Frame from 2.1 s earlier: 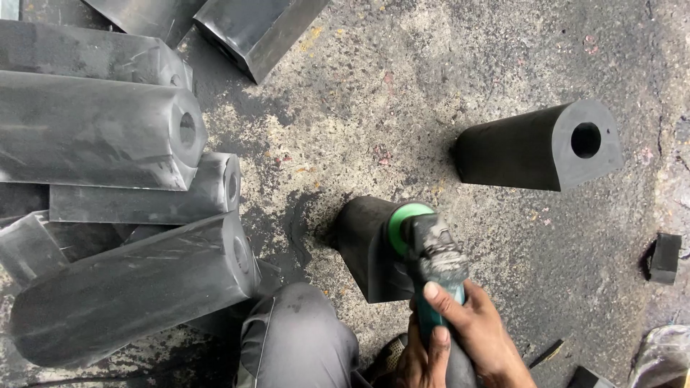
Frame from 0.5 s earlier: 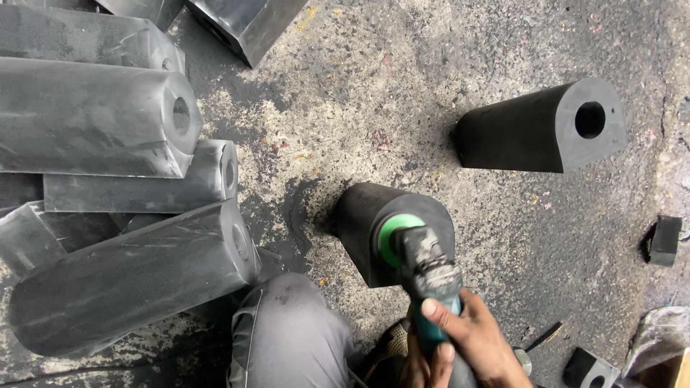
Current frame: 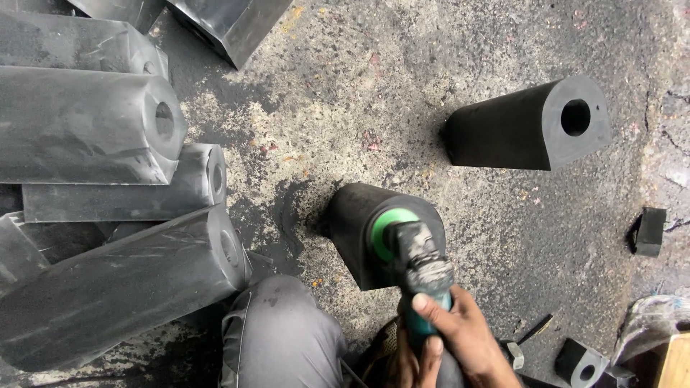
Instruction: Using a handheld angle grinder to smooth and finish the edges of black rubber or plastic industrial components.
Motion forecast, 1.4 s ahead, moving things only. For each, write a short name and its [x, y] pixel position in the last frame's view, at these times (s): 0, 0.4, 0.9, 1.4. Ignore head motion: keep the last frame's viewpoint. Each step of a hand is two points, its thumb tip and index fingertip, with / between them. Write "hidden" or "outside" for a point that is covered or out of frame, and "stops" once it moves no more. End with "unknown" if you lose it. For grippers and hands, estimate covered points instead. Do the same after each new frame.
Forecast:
teal angle grinder with green disc: [425, 282] [452, 287] [455, 286] [443, 283]
right hand: [420, 300]/[424, 294] [452, 304]/[445, 301] [452, 299]/[443, 298] [437, 299]/[434, 292]

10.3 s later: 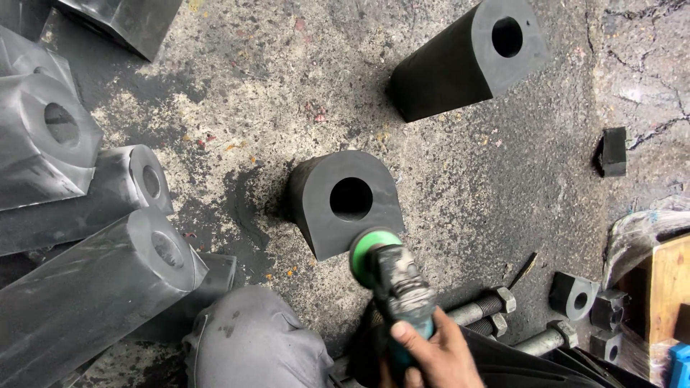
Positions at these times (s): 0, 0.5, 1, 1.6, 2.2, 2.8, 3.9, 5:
teal angle grinder with green disc: [408, 304] [574, 284] [504, 260] [465, 248] [429, 253] [401, 254] [326, 281] [351, 258]
black D-shaped rubber block with bore: [343, 203] [343, 203] [343, 203] [308, 193] [259, 187] [285, 171] [326, 150] [324, 159]
right hand: [403, 325]/[407, 308] [545, 292]/[549, 281] [490, 269]/[490, 253] [455, 257]/[454, 246] [421, 270]/[422, 258] [413, 267]/[419, 248] [320, 313]/[341, 268] [342, 285]/[360, 244]

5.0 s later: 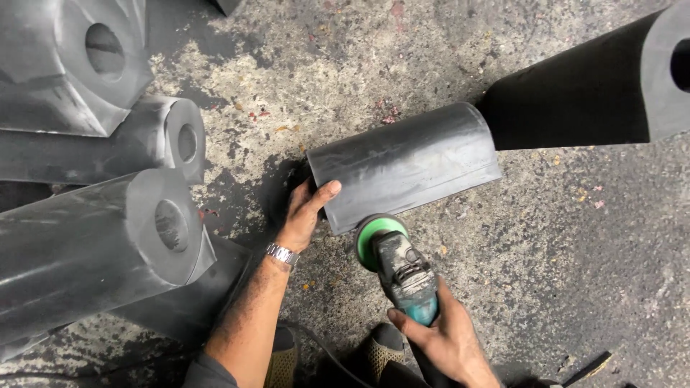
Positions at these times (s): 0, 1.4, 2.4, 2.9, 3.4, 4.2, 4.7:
teal angle grinder with green disc: [410, 286] [490, 264] [535, 257] [519, 266] [507, 272] [463, 290] [373, 312]
black D-shaped rubber block with bore: [404, 168] [398, 170] [397, 158] [410, 149] [363, 154] [356, 156] [367, 169]
left hand: [334, 188]/[336, 171] [334, 184]/[332, 166] [333, 186]/[329, 172] [316, 139]/[328, 147] [364, 225]/[397, 214] [276, 151]/[266, 152] [300, 199]/[298, 184]
right hand: [394, 314]/[424, 273] [472, 276]/[489, 271] [522, 265]/[526, 261] unknown

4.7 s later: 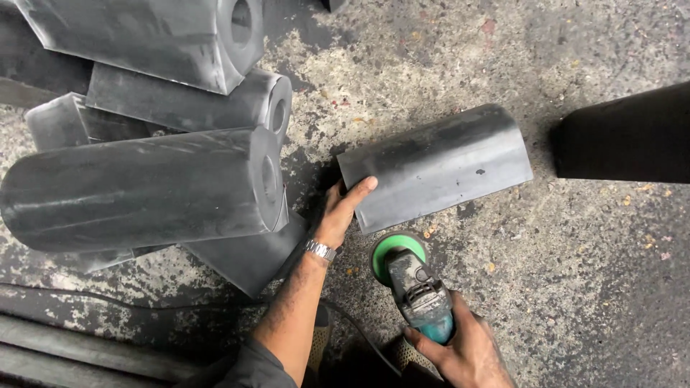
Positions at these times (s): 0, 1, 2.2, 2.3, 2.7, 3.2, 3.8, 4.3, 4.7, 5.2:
teal angle grinder with green disc: [422, 302] [408, 294] [511, 262] [549, 255] [580, 315] [576, 342] [570, 344] [607, 365] [562, 349] [574, 352]
black D-shaped rubber block with bore: [436, 168] [432, 162] [435, 169] [434, 171] [436, 182] [560, 187] [549, 191] [525, 196] stops
left hand: [371, 183]/[364, 173] [365, 186]/[367, 178] [376, 184]/[371, 172] [376, 184]/[371, 172] [387, 183]/[377, 175] [573, 252]/[572, 201] [555, 260]/[544, 220] [541, 159]/[544, 114] [521, 171]/[538, 127] [523, 171]/[541, 126]
right hand: [409, 333]/[434, 299] [397, 332]/[430, 281] [495, 285]/[504, 270] [526, 263]/[543, 260] [564, 320]/[563, 321] [573, 340]/[567, 335] [548, 362]/[564, 350] [584, 387]/[599, 374] [526, 369]/[554, 335] [538, 387]/[563, 356]

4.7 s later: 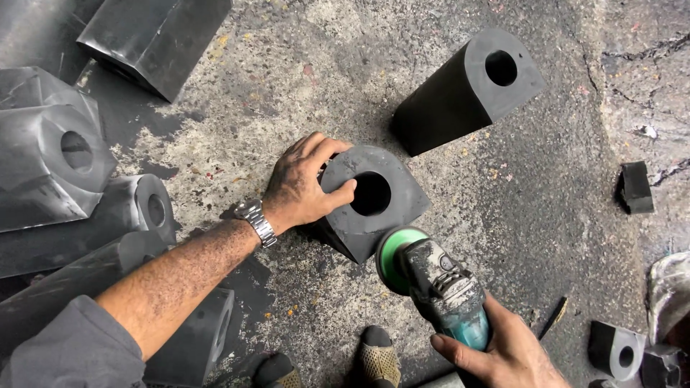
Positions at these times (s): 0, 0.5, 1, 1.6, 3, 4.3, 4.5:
teal angle grinder with green disc: [451, 302] [463, 298] [450, 307] [458, 291] [467, 264] [504, 256] [526, 267]
right hand: [431, 335]/[446, 292] [449, 343]/[461, 303] [442, 351]/[456, 297] [447, 332]/[464, 296] [450, 300]/[475, 275] [492, 285]/[506, 269] [519, 293]/[524, 282]

